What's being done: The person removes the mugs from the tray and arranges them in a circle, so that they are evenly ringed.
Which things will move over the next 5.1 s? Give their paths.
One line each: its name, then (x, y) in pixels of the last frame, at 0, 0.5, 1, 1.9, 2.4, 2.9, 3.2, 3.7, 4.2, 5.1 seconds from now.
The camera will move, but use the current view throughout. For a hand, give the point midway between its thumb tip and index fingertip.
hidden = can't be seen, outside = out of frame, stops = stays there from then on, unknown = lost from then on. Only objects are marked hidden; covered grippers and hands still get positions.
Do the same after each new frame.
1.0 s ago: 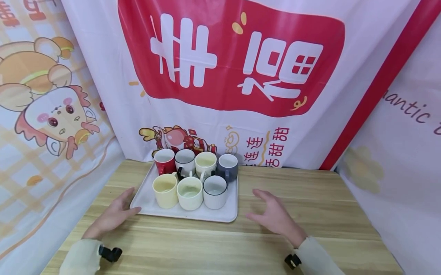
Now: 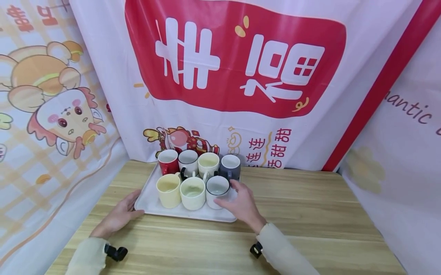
white mug with black rim and handle: (218, 192) (218, 191) (218, 191) (229, 200) (251, 194) (260, 190) stops
right hand: (218, 189) (215, 185) (214, 186) (225, 194) (246, 190) (256, 185) (257, 185) (257, 186) (259, 184) (228, 182)

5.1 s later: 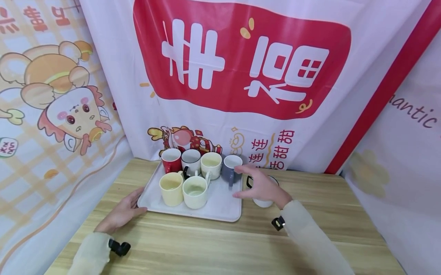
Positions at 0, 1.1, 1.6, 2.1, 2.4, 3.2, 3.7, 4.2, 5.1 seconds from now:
pale green mug: (195, 192) (195, 192) (195, 191) (196, 194) (199, 196) (201, 198) (212, 196) (244, 180) (294, 167)
right hand: (230, 182) (196, 188) (191, 188) (193, 191) (196, 191) (197, 194) (208, 192) (240, 176) (290, 161)

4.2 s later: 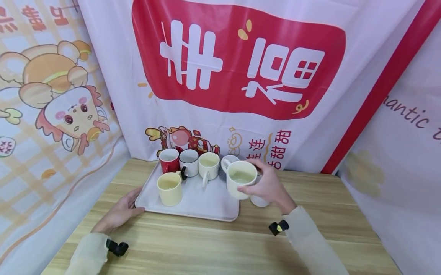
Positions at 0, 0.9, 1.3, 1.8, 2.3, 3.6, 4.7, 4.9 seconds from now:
pale green mug: (241, 180) (290, 167) (291, 174) (287, 183) (285, 185) stops
right hand: (237, 175) (287, 160) (288, 168) (283, 178) (281, 180) (279, 182) (225, 177) (208, 180)

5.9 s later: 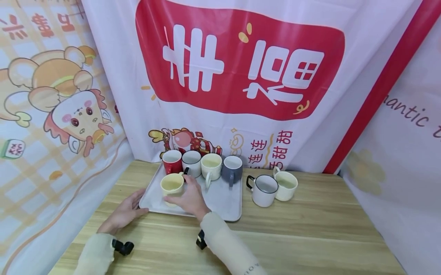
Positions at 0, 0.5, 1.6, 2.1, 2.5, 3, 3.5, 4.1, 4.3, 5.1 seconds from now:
yellow mug: (172, 189) (172, 188) (200, 193) (244, 200) (289, 204) (312, 205) (310, 195) (308, 191) stops
right hand: (171, 185) (168, 182) (195, 186) (241, 194) (286, 197) (307, 197) (307, 189) (306, 185) (305, 184) (307, 176)

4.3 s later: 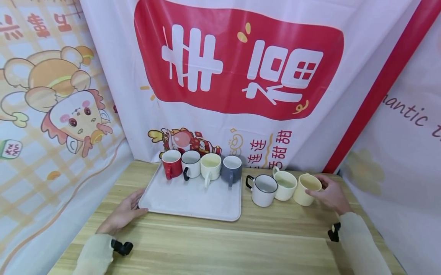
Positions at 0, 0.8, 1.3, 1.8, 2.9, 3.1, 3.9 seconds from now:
dark gray mug: (232, 169) (232, 169) (232, 169) (232, 169) (232, 168) (232, 169) (227, 181)
right hand: (304, 184) (307, 176) (282, 172) (241, 181) (224, 177) (225, 176) (229, 181)

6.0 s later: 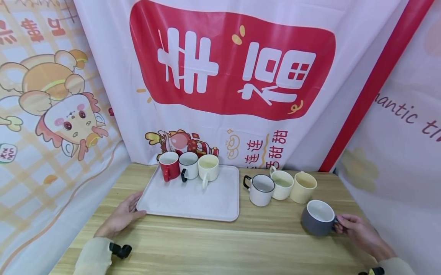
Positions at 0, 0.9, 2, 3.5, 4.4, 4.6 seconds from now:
dark gray mug: (318, 218) (316, 210) stops
right hand: (333, 221) (328, 211) (324, 188) (205, 177) (203, 181) (208, 183)

